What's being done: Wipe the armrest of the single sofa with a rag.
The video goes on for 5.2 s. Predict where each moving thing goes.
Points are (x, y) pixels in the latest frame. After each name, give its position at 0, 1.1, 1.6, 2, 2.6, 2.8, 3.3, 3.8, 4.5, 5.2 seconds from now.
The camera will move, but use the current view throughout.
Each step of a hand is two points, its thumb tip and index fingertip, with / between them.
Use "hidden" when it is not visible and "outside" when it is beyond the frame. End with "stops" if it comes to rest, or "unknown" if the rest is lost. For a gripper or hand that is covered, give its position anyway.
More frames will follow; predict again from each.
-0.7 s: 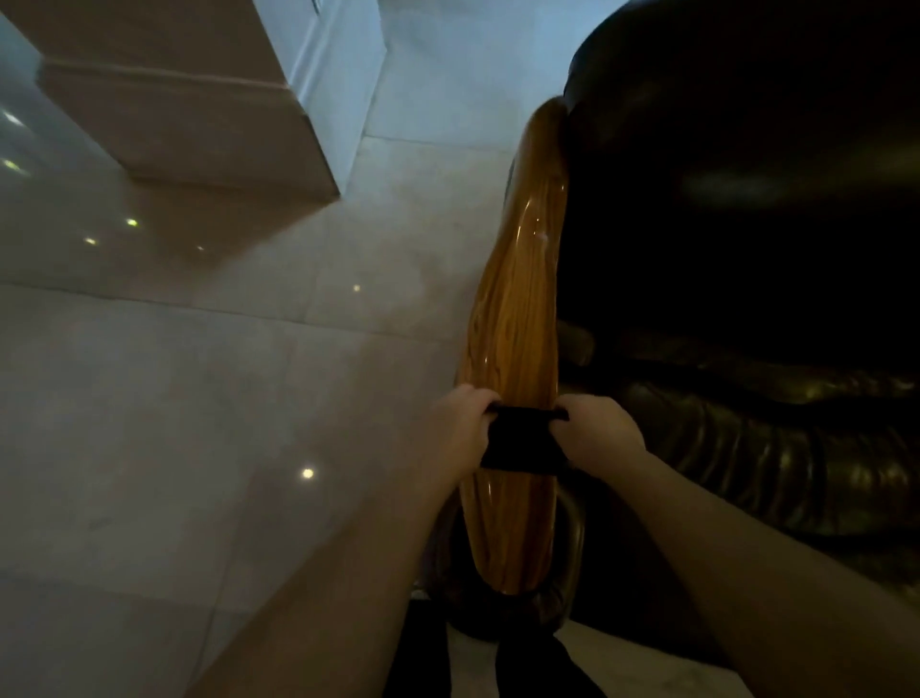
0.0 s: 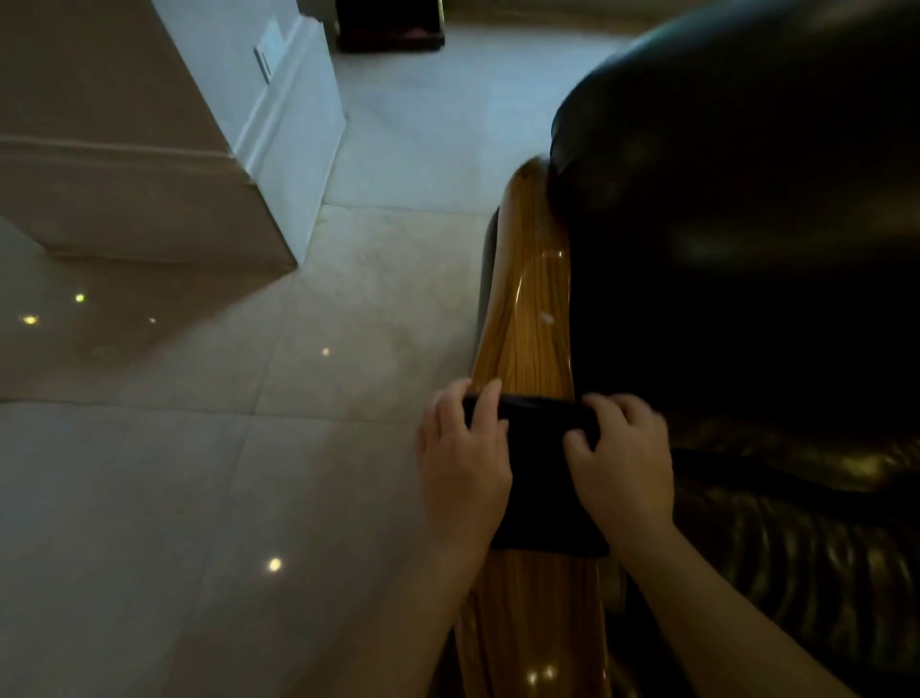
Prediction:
black rag: (539, 472) (543, 408) (541, 345) (541, 296) (541, 255) (538, 271) (535, 373) (540, 459) (537, 524) (593, 575)
left hand: (498, 423)/(486, 388) (532, 409)/(500, 358) (532, 344)/(501, 299) (533, 296)/(504, 256) (536, 255)/(503, 222) (533, 274)/(503, 236) (530, 381)/(497, 333) (530, 475)/(494, 424) (522, 481)/(495, 412) (526, 544)/(531, 517)
right hand: (579, 427)/(593, 396) (553, 412)/(584, 375) (552, 351)/(581, 319) (549, 303)/(580, 274) (548, 262)/(581, 232) (543, 288)/(575, 250) (546, 384)/(570, 344) (548, 475)/(581, 429) (549, 486)/(582, 415) (649, 553)/(640, 552)

